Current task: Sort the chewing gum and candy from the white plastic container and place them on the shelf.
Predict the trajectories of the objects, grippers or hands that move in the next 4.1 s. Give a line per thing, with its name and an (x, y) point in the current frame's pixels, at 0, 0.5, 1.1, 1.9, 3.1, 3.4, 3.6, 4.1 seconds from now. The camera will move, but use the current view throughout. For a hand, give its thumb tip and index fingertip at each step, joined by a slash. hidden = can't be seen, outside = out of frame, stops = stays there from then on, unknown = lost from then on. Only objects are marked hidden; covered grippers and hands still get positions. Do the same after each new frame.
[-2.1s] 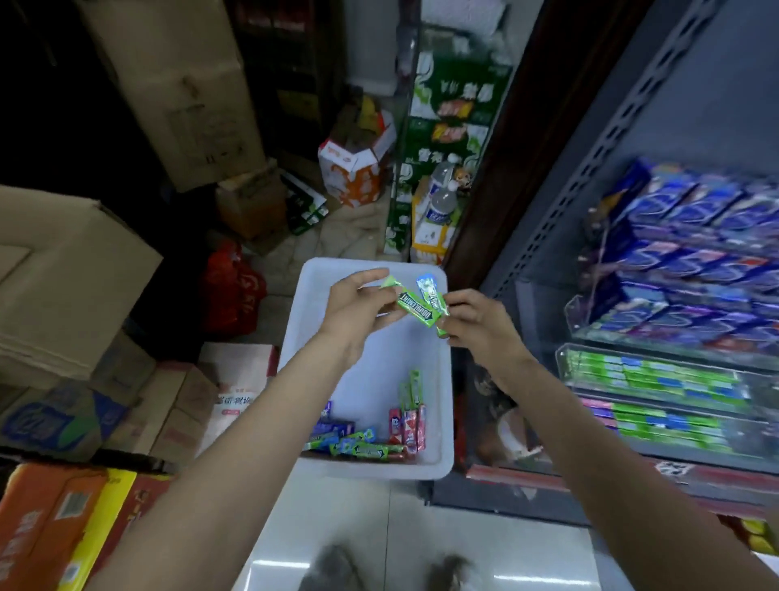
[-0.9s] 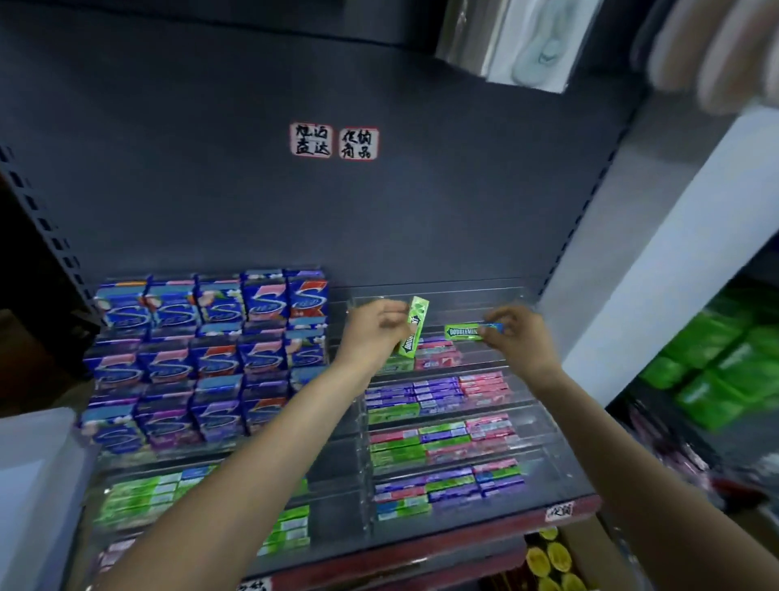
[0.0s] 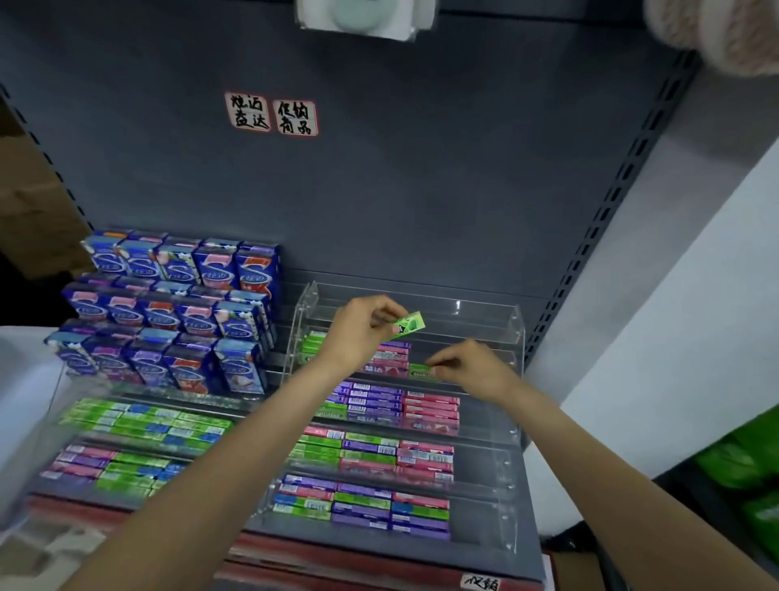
green Doublemint gum pack: (408, 324) (423, 334) (437, 357) (430, 363) hidden hidden hidden hidden
left hand: (399, 328)/(407, 316) (416, 336)/(420, 323) (397, 367)/(398, 331) (397, 359)/(396, 332) outside outside outside outside
right hand: (428, 372)/(422, 363) (433, 344)/(427, 320) (457, 355)/(448, 347) (424, 372)/(426, 358) outside outside outside outside

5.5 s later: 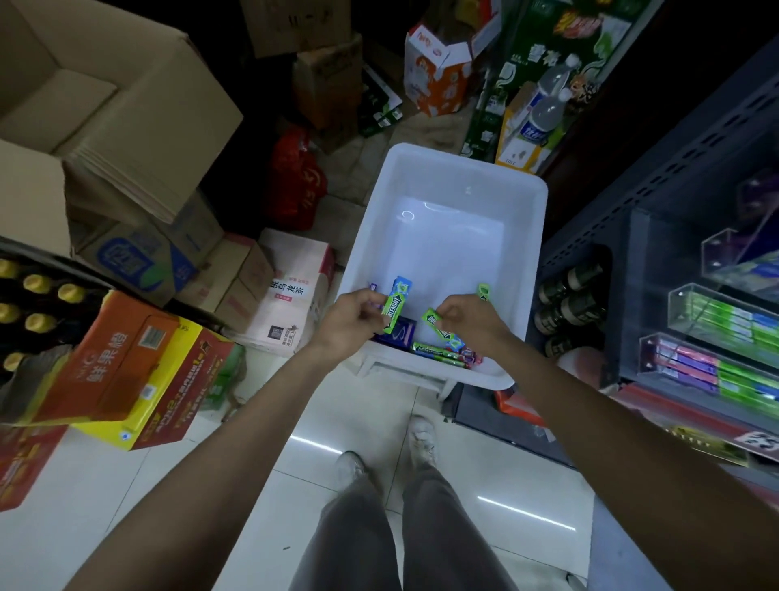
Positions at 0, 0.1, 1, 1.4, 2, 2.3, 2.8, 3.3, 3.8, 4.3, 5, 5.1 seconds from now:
green and blue Doublemint gum pack: (396, 305) (401, 294) outside outside outside outside outside outside outside outside hidden hidden
green and blue Doublemint gum pack: (442, 329) (451, 316) outside outside outside outside outside outside outside outside hidden hidden
left hand: (385, 320)/(387, 307) (394, 312)/(394, 293) outside outside outside outside outside outside outside outside outside (665, 349)/(650, 325)
right hand: (436, 325)/(436, 321) (449, 309)/(446, 298) outside outside outside outside outside outside outside outside outside (753, 334)/(717, 327)

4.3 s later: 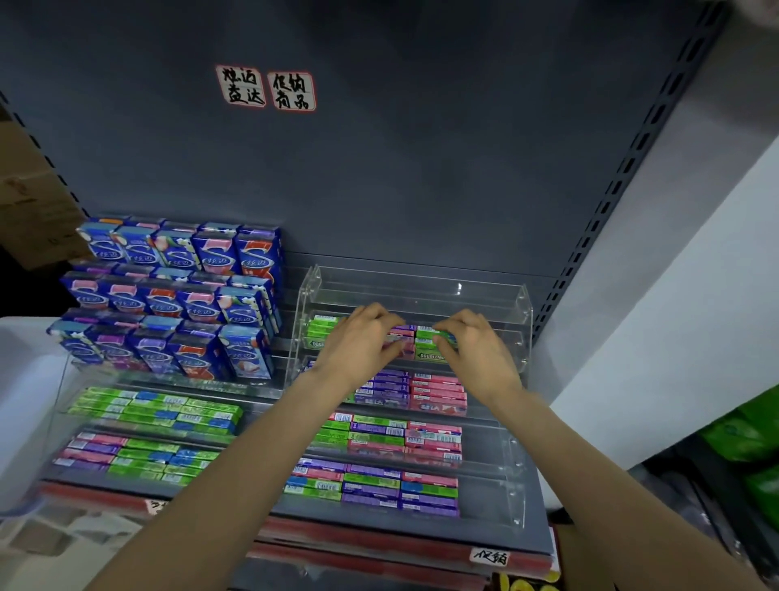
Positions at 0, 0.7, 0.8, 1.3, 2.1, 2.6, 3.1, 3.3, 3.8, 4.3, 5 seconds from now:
blue Stride gum box: outside outside outside outside outside (5, 434) (17, 422) (19, 423) (19, 423) (18, 416) (4, 406)
purple gum stick pack: outside outside outside outside outside outside (2, 432) (13, 426) (10, 423) (6, 423) outside
purple gum stick pack: outside outside outside outside outside outside (3, 418) (8, 416) (8, 413) (2, 418) outside
left hand: (404, 337)/(404, 310) outside/(4, 400) outside outside outside outside outside/(5, 410) (8, 429)/(2, 415) (3, 425)/(4, 417) outside outside
right hand: (436, 331)/(434, 321) (11, 393)/(26, 391) outside outside outside (6, 435)/(27, 432) (15, 421)/(37, 420) (17, 423)/(40, 420) (13, 424)/(36, 422) (12, 417)/(34, 416) outside/(12, 407)

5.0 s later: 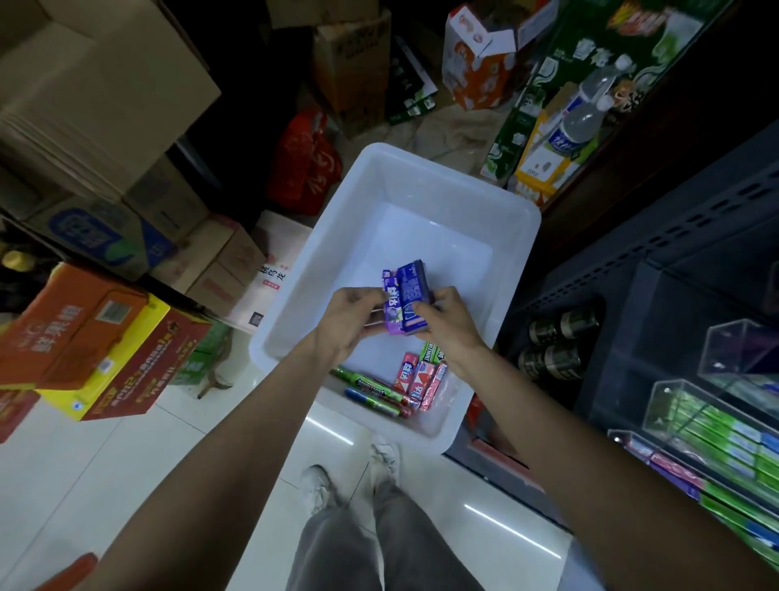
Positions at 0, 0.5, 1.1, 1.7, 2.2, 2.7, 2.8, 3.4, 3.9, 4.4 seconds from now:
blue Stride gum box: (415, 295) (456, 308) outside outside outside outside outside outside stops
purple gum stick pack: (394, 305) (415, 325) outside outside outside outside outside outside outside outside
purple gum stick pack: (388, 297) (406, 311) outside outside outside outside outside outside outside outside
left hand: (388, 294)/(398, 303) (424, 306)/(427, 324) outside outside outside outside outside outside outside outside
right hand: (412, 303)/(424, 300) (452, 322)/(470, 317) outside outside outside outside outside outside outside outside

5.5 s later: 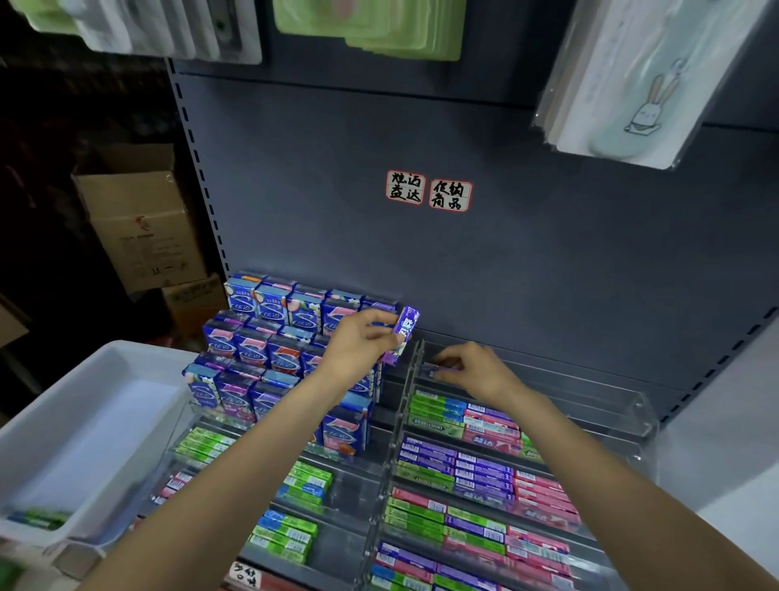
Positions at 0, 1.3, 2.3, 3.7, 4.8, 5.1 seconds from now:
purple gum stick pack: (400, 334) (428, 334) (446, 367) stops
left hand: (403, 334)/(402, 319) (433, 331)/(419, 311) (426, 376)/(421, 339) (53, 449)/(64, 447) (108, 490)/(136, 465) (131, 472)/(139, 471)
right hand: (433, 374)/(431, 361) (437, 350)/(432, 336) (453, 379)/(447, 356) (95, 437)/(93, 432) (95, 484)/(116, 453) (99, 489)/(123, 453)

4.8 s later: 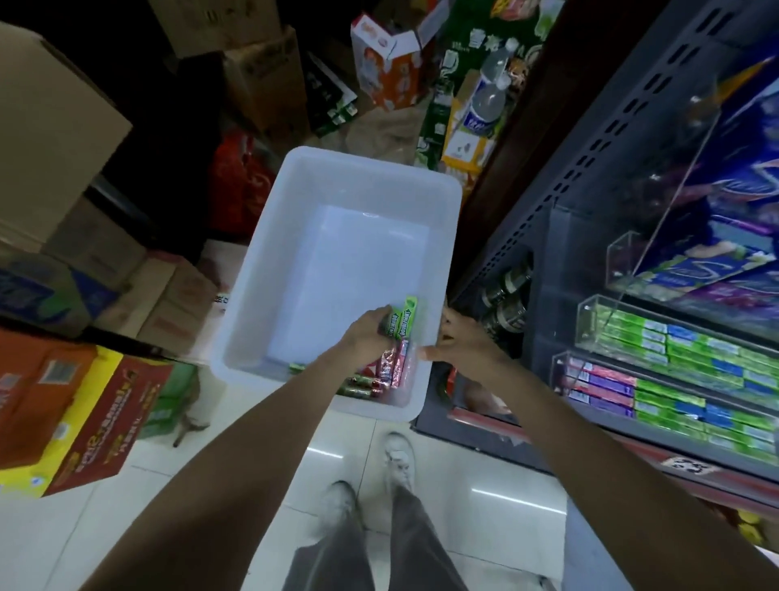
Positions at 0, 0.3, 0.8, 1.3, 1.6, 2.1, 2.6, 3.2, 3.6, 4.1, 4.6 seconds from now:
green Doublemint gum pack: (407, 317) (407, 314) (407, 303) (444, 246) (716, 214) outside outside outside outside stops
green and blue Doublemint gum pack: (393, 322) (399, 328) (399, 330) (432, 295) (611, 254) outside outside outside outside outside outside
left hand: (388, 349)/(394, 318) (401, 328)/(399, 324) (410, 314)/(401, 310) (448, 265)/(452, 260) (662, 217)/(646, 198) outside outside outside outside outside outside
right hand: (419, 357)/(415, 317) (424, 361)/(417, 315) (416, 355)/(416, 314) (456, 277)/(452, 264) (671, 242)/(673, 230) outside outside outside outside outside outside

